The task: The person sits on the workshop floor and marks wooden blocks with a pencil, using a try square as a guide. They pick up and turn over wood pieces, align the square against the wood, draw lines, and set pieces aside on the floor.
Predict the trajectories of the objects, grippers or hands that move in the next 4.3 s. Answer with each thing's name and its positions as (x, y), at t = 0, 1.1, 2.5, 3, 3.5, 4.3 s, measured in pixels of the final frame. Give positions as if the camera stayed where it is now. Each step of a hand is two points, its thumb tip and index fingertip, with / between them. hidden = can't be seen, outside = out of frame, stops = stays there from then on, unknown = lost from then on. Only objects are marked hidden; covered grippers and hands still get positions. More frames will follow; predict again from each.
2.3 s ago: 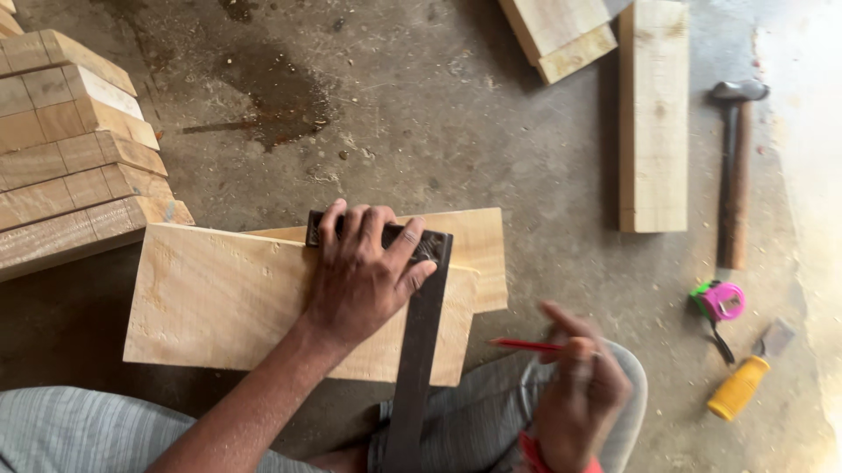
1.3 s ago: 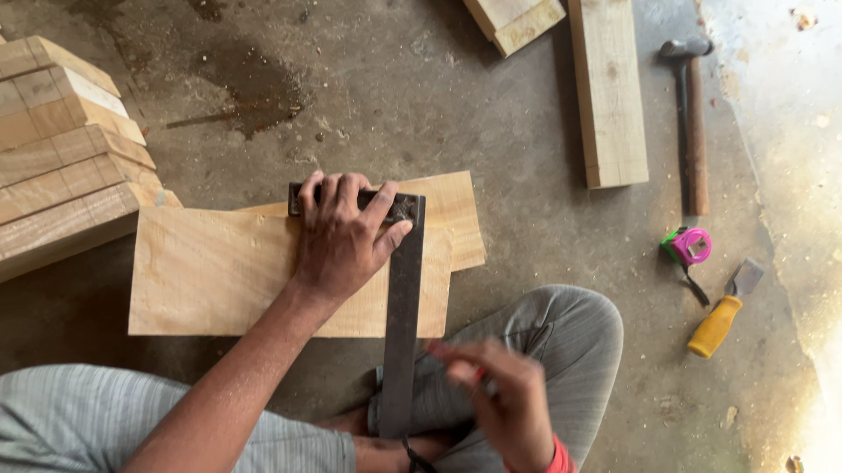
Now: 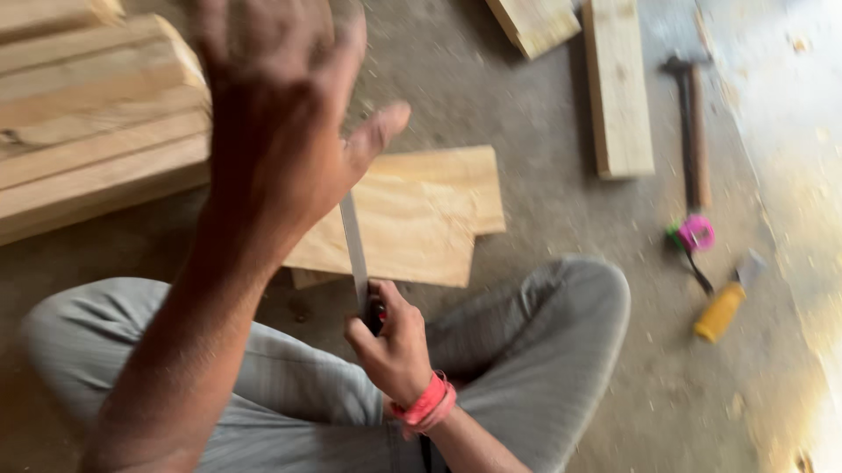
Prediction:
metal try square: (358, 263) (379, 196) (363, 203) (370, 203) (369, 204) (356, 201)
red pencil: (382, 315) (495, 234) hidden hidden hidden hidden
wide pale wooden board: (375, 230) (402, 213) (387, 203) stops
left hand: (381, 136)/(328, 57) (471, 177)/(433, 136) (453, 177)/(411, 156) (459, 178)/(415, 157) (458, 178)/(416, 157) (450, 169)/(406, 141)
right hand: (349, 318)/(357, 293) (473, 286)/(493, 191) (495, 243)/(502, 244) (470, 236)/(476, 238) (477, 241)/(481, 242) (548, 208)/(544, 213)

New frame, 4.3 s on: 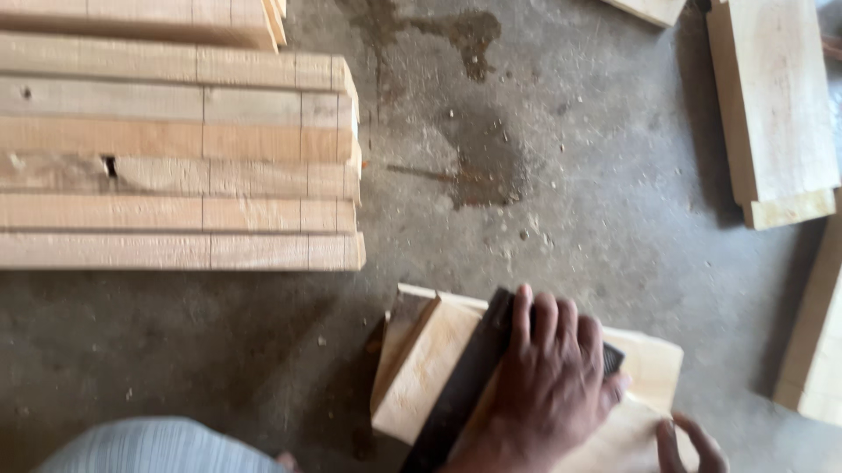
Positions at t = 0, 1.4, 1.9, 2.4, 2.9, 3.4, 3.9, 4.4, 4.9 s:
metal try square: (479, 355) (471, 348) outside outside outside outside outside outside outside
red pencil: hidden (725, 291) (674, 355) (639, 400) (614, 418) outside outside outside outside
wide pale wooden board: (526, 407) (547, 428) (525, 397) (539, 400) (535, 401) outside outside (573, 431) (555, 294)
left hand: (627, 384)/(575, 312) (625, 382)/(574, 318) outside outside outside outside outside outside/(602, 385) (554, 309)/(544, 283)
right hand: (685, 408)/(673, 404) (680, 301)/(664, 273) outside outside/(616, 396) outside/(590, 407) outside outside outside outside

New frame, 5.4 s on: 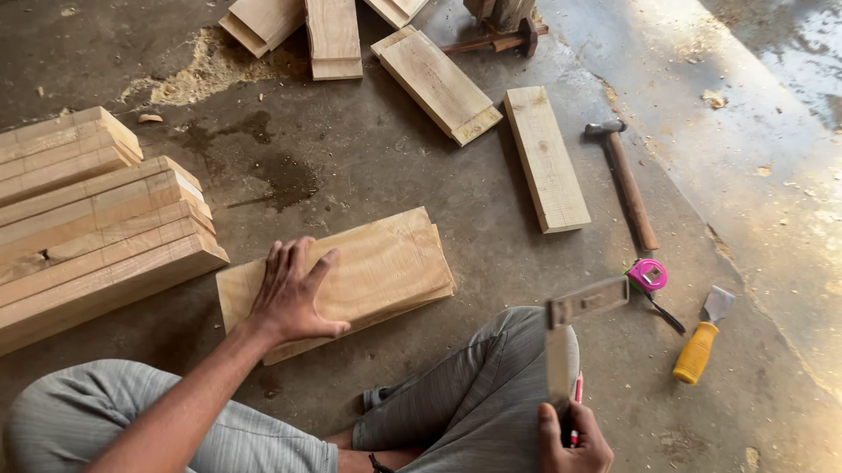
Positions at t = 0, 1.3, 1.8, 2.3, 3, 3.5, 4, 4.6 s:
metal try square: (559, 335) (600, 372) stops
red pencil: (578, 397) hidden (456, 240) (474, 242) (458, 255) (463, 281) (488, 344) (478, 209)
wide pale wooden board: (335, 280) (337, 285) (335, 281) (358, 279) (339, 292) (334, 321) (328, 385) (321, 234)
wide pale wooden board: (362, 313) (362, 313) (358, 277) (353, 230) (319, 272) (297, 293) stops
left hand: (342, 329)/(338, 244) (320, 295)/(300, 241) (268, 289)/(268, 294) (281, 289)/(234, 261) (257, 324)/(220, 301) (218, 337)/(231, 320) (192, 431)/(177, 399) (206, 296)/(174, 248)
right hand: (548, 404)/(565, 397) (598, 384)/(613, 376) (417, 253)/(440, 263) (445, 248)/(455, 261) (424, 290)/(432, 266) (459, 290)/(449, 286) (487, 370)/(490, 349) (443, 242)/(455, 219)

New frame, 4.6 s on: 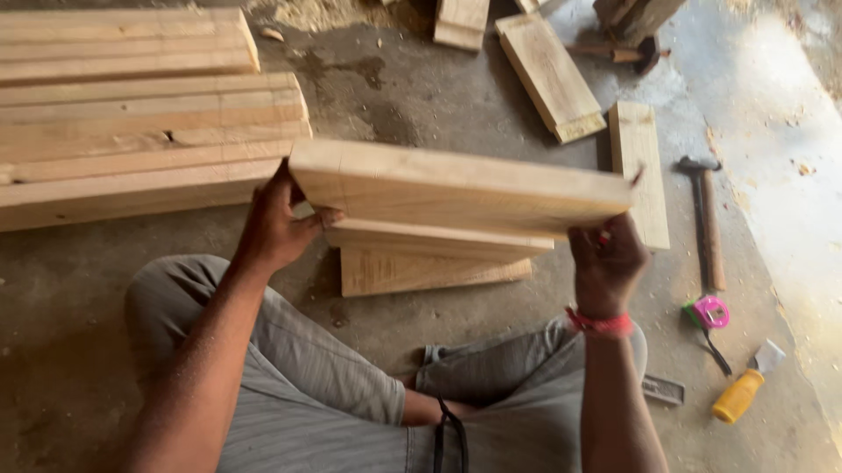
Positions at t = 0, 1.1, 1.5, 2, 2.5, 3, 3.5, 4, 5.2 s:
red pencil: (621, 204) (570, 259) (570, 261) (574, 265) (575, 263) (575, 263) (576, 265) (626, 263) (578, 264)
wide pale wooden board: (460, 188) (456, 199) (449, 197) (445, 199) (453, 198) (452, 198) (446, 199) (439, 197) (421, 201)
left hand: (345, 215)/(324, 164) (320, 217)/(327, 201) (312, 215)/(314, 202) (311, 217)/(314, 204) (316, 218)/(316, 203) (318, 224)/(316, 207) (317, 224)/(317, 208) (321, 229)/(317, 207) (336, 238)/(334, 223)
right hand: (572, 226)/(593, 207) (545, 243)/(547, 242) (546, 244)/(549, 237) (550, 247)/(558, 231) (548, 246)/(555, 232) (547, 245)/(554, 233) (548, 246)/(555, 232) (658, 264)/(620, 253) (551, 255)/(550, 245)

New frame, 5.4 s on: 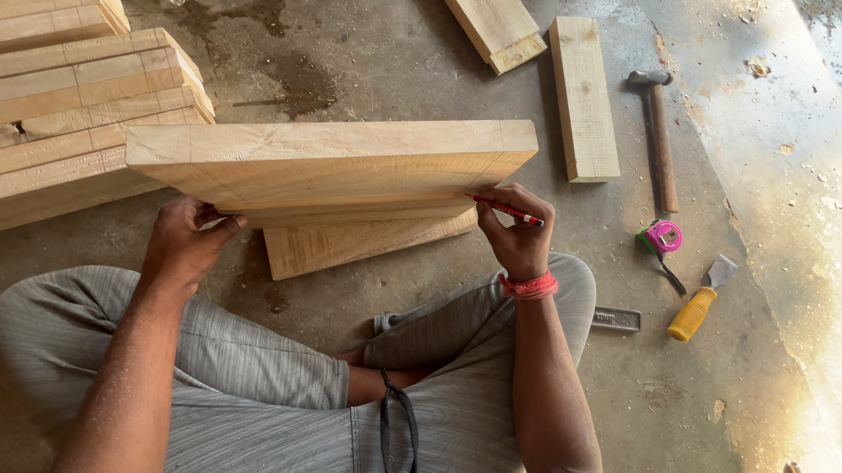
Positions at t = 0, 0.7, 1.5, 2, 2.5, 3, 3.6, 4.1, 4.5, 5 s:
red pencil: (508, 210) (504, 209) (504, 209) (504, 209) (506, 208) (509, 210) (507, 209) (496, 219) (300, 235) (278, 221)
wide pale wooden board: (337, 163) (335, 163) (335, 161) (335, 162) (337, 160) (338, 163) (338, 160) (354, 155) (382, 145) (384, 146)
wide pale wooden board: (355, 214) (353, 214) (353, 214) (353, 215) (354, 213) (355, 215) (355, 214) (353, 213) (391, 210) (380, 209)
left hand: (244, 220)/(240, 202) (242, 221)/(238, 200) (242, 221)/(237, 200) (242, 221)/(238, 200) (242, 220)/(239, 199) (243, 220)/(239, 201) (243, 219)/(240, 201) (251, 219)/(238, 203) (253, 211)/(242, 186) (255, 208)/(243, 185)
right hand: (479, 203)/(479, 194) (477, 203)/(478, 193) (477, 202)/(477, 192) (477, 202)/(477, 193) (477, 201)/(476, 191) (478, 202)/(475, 193) (478, 203)/(476, 194) (464, 211)/(460, 205) (276, 234)/(269, 224) (253, 214)/(245, 203)

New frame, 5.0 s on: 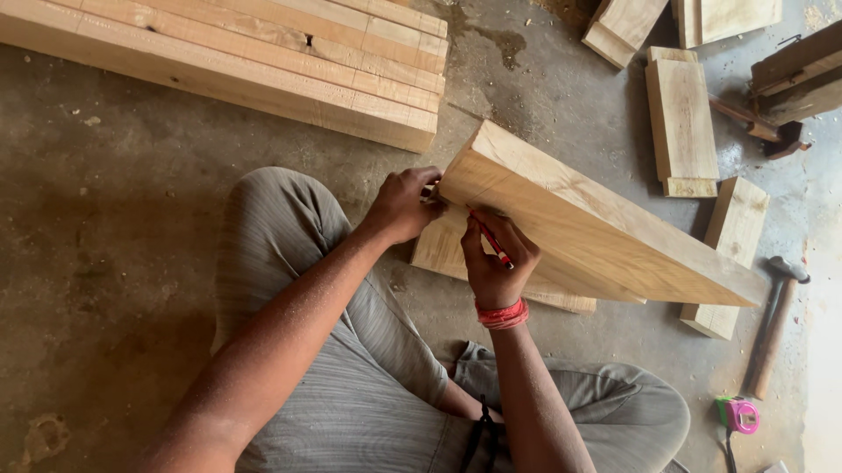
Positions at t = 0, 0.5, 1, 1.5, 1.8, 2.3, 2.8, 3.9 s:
red pencil: (492, 240) (491, 238) (492, 238) (493, 238) (493, 237) (694, 249) (719, 192) (645, 290)
wide pale wooden board: (585, 221) (587, 220) (588, 220) (588, 219) (584, 219) (580, 214) (619, 174) (619, 182)
wide pale wooden board: (553, 269) (554, 271) (555, 273) (555, 273) (554, 272) (530, 254) (530, 247) (526, 244)
right hand: (474, 222)/(477, 212) (473, 221)/(477, 211) (473, 221)/(477, 212) (474, 222)/(476, 212) (474, 222)/(476, 214) (634, 243)/(691, 217) (643, 210)/(694, 211) (648, 273)/(620, 267)

